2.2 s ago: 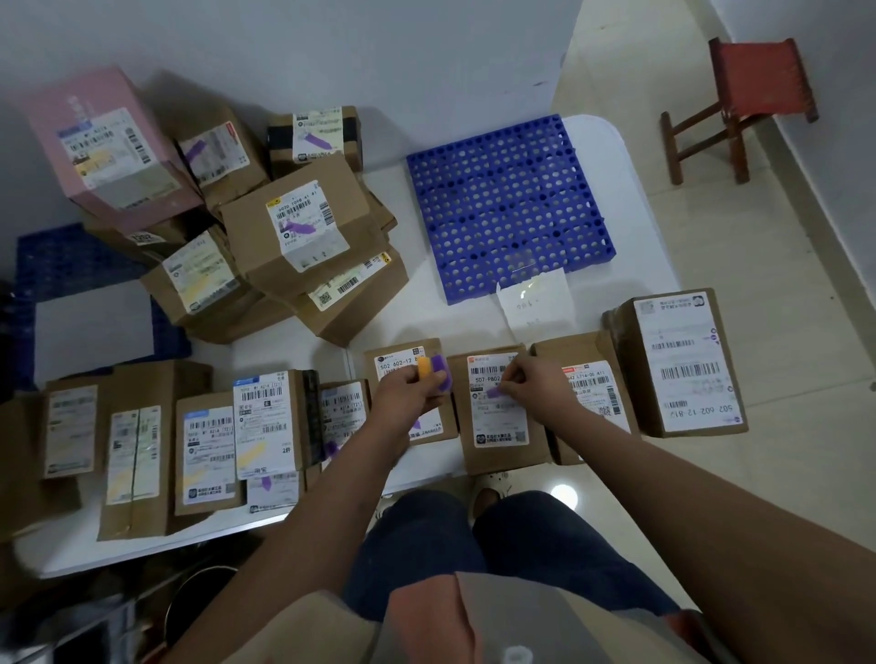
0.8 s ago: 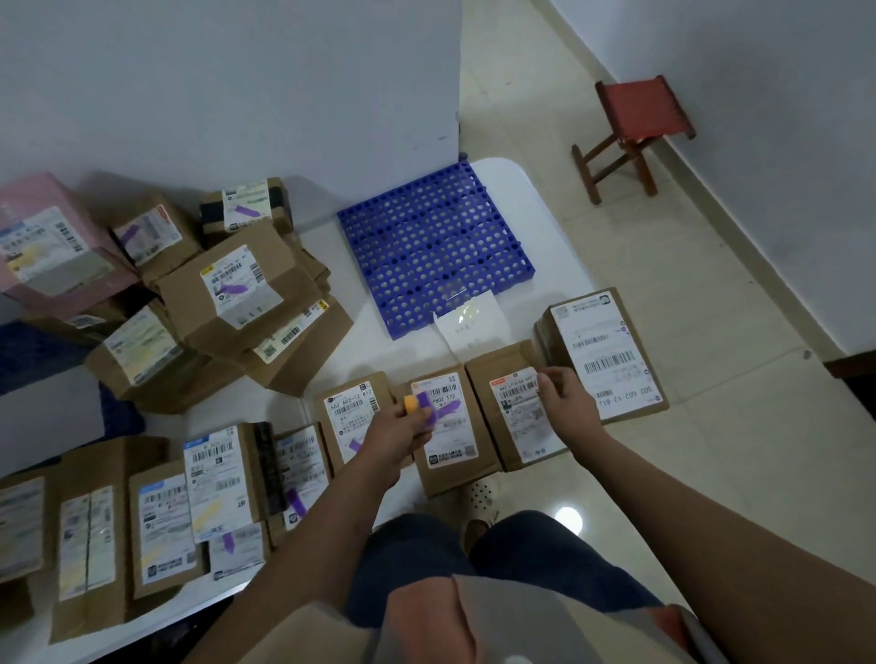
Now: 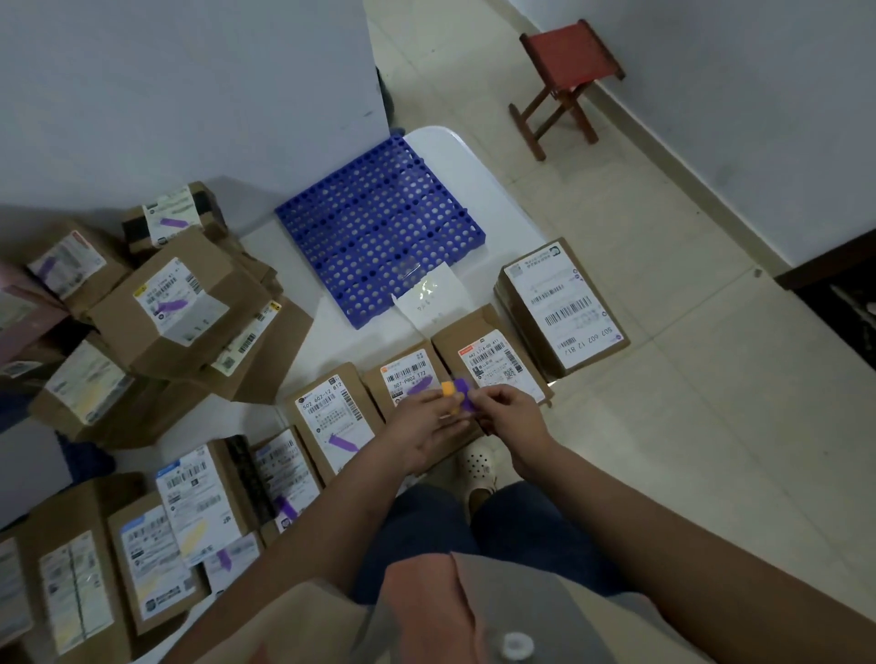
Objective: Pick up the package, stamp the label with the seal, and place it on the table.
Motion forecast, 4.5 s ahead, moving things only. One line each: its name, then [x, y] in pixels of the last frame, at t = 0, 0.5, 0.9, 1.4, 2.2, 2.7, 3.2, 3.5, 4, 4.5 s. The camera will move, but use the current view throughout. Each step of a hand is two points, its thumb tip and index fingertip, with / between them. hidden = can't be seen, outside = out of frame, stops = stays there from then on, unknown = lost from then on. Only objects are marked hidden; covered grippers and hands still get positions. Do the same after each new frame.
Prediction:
orange and purple sticky tab pad: [456, 390] [468, 388] [469, 384] [477, 373] [422, 372] [416, 377] [460, 358] [472, 344] [492, 324] [539, 272]
left hand: [464, 399]/[462, 395] [477, 399]/[479, 394] [479, 395]/[478, 389] [484, 384]/[484, 378] [430, 380]/[429, 376] [425, 385]/[423, 381] [466, 369]/[470, 364] [478, 351]/[482, 347] [495, 328]/[498, 325] [539, 276]/[535, 274]
right hand: [473, 395]/[471, 400] [484, 395]/[482, 403] [491, 388]/[481, 399] [496, 377]/[498, 390] [499, 391]/[516, 408] [496, 389]/[520, 407] [472, 358]/[473, 367] [486, 349]/[486, 356] [619, 326]/[645, 327] [615, 332]/[627, 343]

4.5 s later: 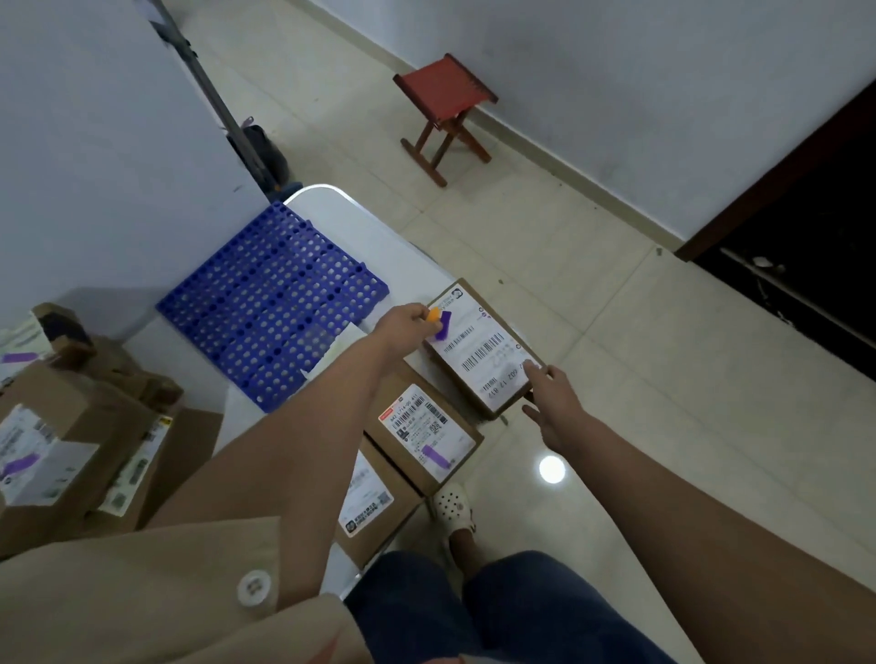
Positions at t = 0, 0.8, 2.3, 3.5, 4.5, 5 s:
orange and purple sticky tab pad: [439, 320] [225, 432] [100, 588] [132, 543] [300, 485] [377, 495]
large brown box with wide white label: [482, 348] [270, 378] [153, 587] stops
orange sticky tab: hidden hidden hidden [117, 567] [205, 576] [202, 581]
left hand: [440, 324]/[437, 322] [211, 458]/[223, 438] [90, 615]/[106, 597] [89, 577]/[98, 578] [186, 581]/[180, 592] [167, 556]/[145, 578]
right hand: [527, 363]/[544, 367] [256, 310]/[284, 288] [133, 542]/[137, 543] [109, 559]/[106, 560] [284, 492]/[285, 502] [369, 515]/[378, 497]

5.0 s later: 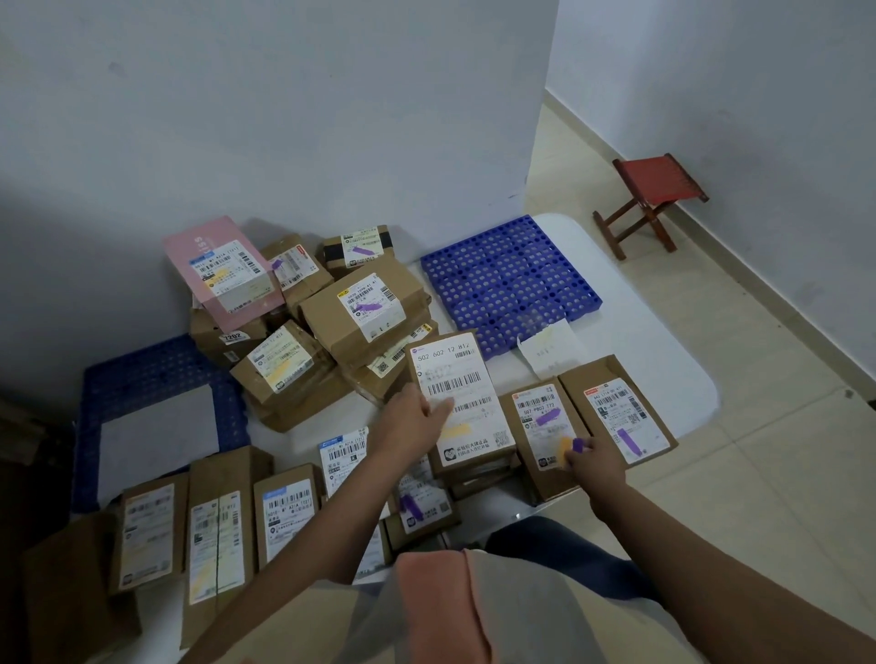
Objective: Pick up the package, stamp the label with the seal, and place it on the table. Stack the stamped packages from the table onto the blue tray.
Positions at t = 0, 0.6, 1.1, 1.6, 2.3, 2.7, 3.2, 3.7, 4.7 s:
orange and purple sticky tab pad: [571, 448] hidden hidden [555, 434] stops
large brown box with wide white label: [461, 404] [464, 404] [458, 363] [500, 298] [513, 237] [509, 229] [516, 211] stops
orange sticky tab: [456, 431] [456, 431] [447, 385] [486, 278] [496, 223] [484, 223] [492, 207] stops
left hand: [451, 398]/[427, 408] [430, 410]/[413, 411] [437, 386]/[412, 357] [377, 285]/[382, 289] [390, 237]/[398, 238] [401, 226]/[411, 223] [403, 223]/[413, 220] [357, 238]/[369, 232] [172, 277]/[176, 283]
right hand: [566, 457]/[571, 450] [515, 397]/[511, 396] [495, 366]/[486, 369] [521, 294]/[505, 316] [515, 214]/[527, 261] [512, 222]/[525, 256] [517, 215]/[529, 226] [446, 208]/[455, 221] [238, 259]/[254, 272]

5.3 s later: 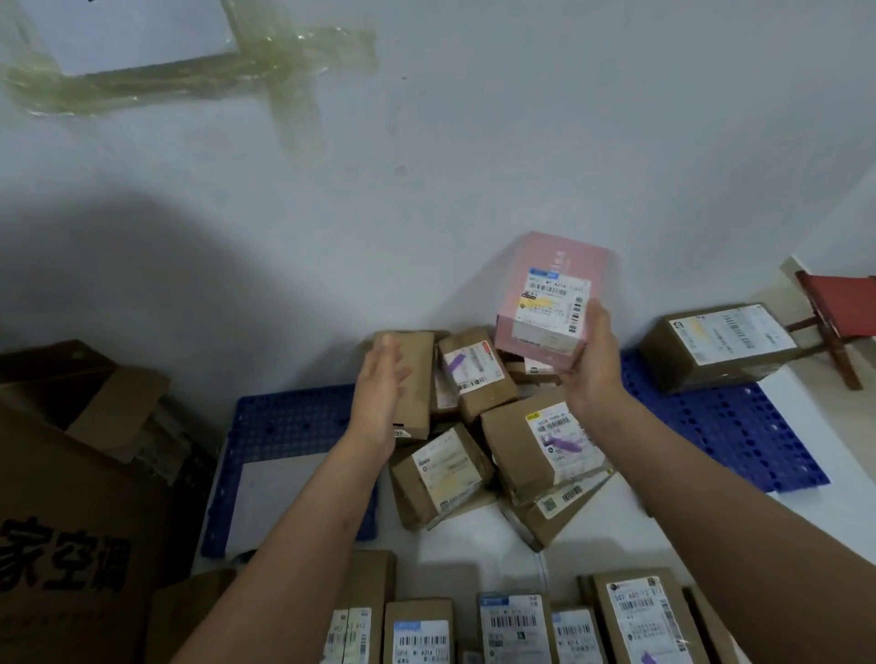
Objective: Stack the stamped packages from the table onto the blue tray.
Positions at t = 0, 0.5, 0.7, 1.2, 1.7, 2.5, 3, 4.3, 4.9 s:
pink box: [550, 298] [663, 364] [639, 359] [630, 384] [623, 369] stops
flat brown box with wraparound label: [408, 383] [408, 383] [408, 383] [408, 383] [408, 383] [403, 383] [394, 384] [422, 428] [445, 388]
left hand: [391, 339]/[400, 341] [503, 329]/[509, 331] [503, 326]/[504, 327] [503, 334]/[503, 337] [474, 342]/[482, 342] [381, 407]/[377, 419] [377, 408]/[369, 411] [377, 441]/[375, 403] [403, 420]/[406, 373]
right hand: [589, 303]/[566, 309] [700, 358]/[691, 394] [666, 351]/[670, 382] [653, 403]/[670, 403] [659, 384]/[652, 391] [501, 368]/[501, 365] [459, 400]/[460, 394] [473, 437]/[430, 460] [490, 366]/[459, 400]

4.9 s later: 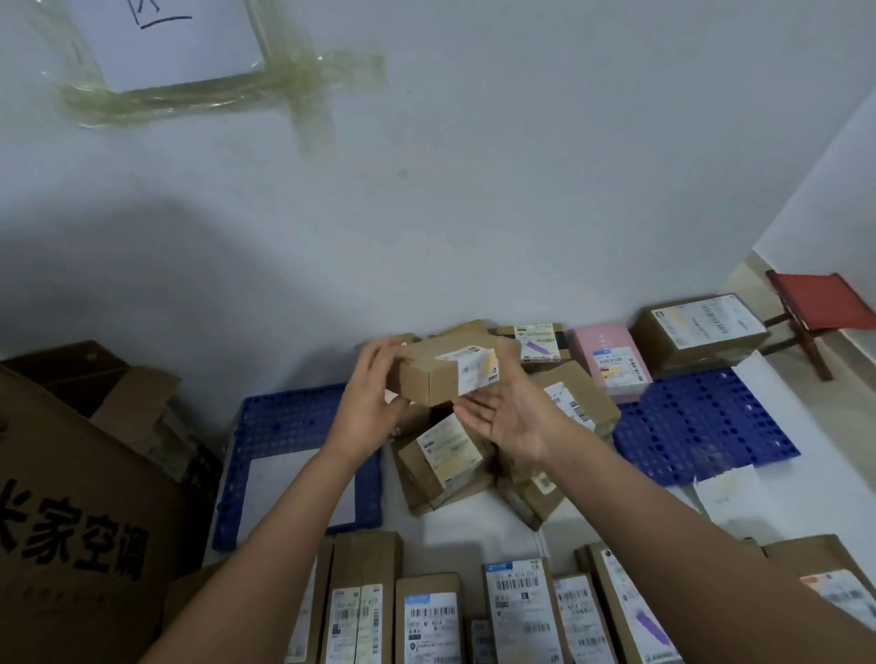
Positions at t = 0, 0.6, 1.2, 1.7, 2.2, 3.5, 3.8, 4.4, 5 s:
flat brown box with wraparound label: [449, 367] [717, 344] [696, 319] stops
brown box with yellow-cornered label and purple tab: [568, 404] [568, 404] [568, 404] [568, 404] [568, 404] [589, 394] [574, 368] [304, 380] [270, 436]
left hand: [411, 398]/[414, 354] [557, 337]/[568, 321] [636, 352]/[604, 337] [648, 356]/[612, 336] [602, 307]/[594, 296] [531, 393]/[511, 393] [531, 398]/[504, 386] [269, 414]/[265, 416] [222, 440]/[223, 452]
right hand: [490, 344]/[461, 379] [722, 341]/[713, 356] [716, 309]/[711, 328] [723, 320]/[714, 331] [670, 334]/[664, 343] [651, 385]/[626, 400] [643, 372]/[614, 377] [441, 353]/[442, 359] [371, 394]/[375, 399]

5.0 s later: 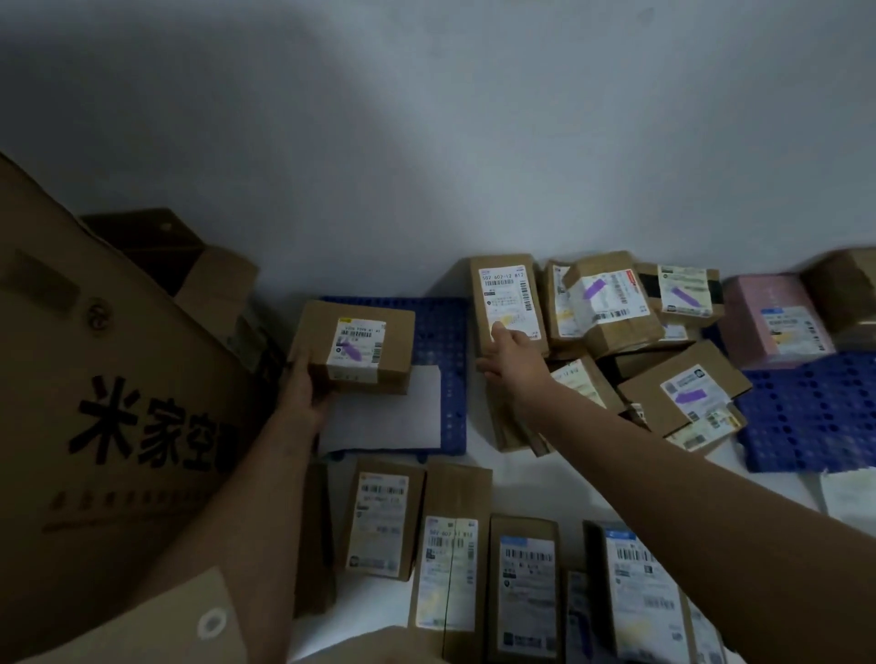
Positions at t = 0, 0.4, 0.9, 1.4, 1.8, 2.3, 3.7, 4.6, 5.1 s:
brown box with yellow-cornered label and purple tab: [353, 346] [354, 337] [358, 313] stops
small brown box with white label and orange tab: [508, 304] [508, 304] [508, 304] [507, 308] [496, 309] [446, 289] outside outside outside
left hand: [314, 347]/[309, 358] [360, 350]/[335, 349] [367, 327]/[354, 321] [463, 339]/[446, 334] [482, 331]/[460, 318] [431, 318]/[412, 311] [813, 364]/[788, 365] [824, 380]/[813, 382] [551, 432]/[553, 430]
right hand: [497, 326]/[493, 331] [487, 344]/[483, 346] [502, 356]/[495, 357] [541, 332]/[547, 323] [524, 328]/[535, 325] [501, 316]/[497, 322] outside outside [722, 452]/[711, 442]

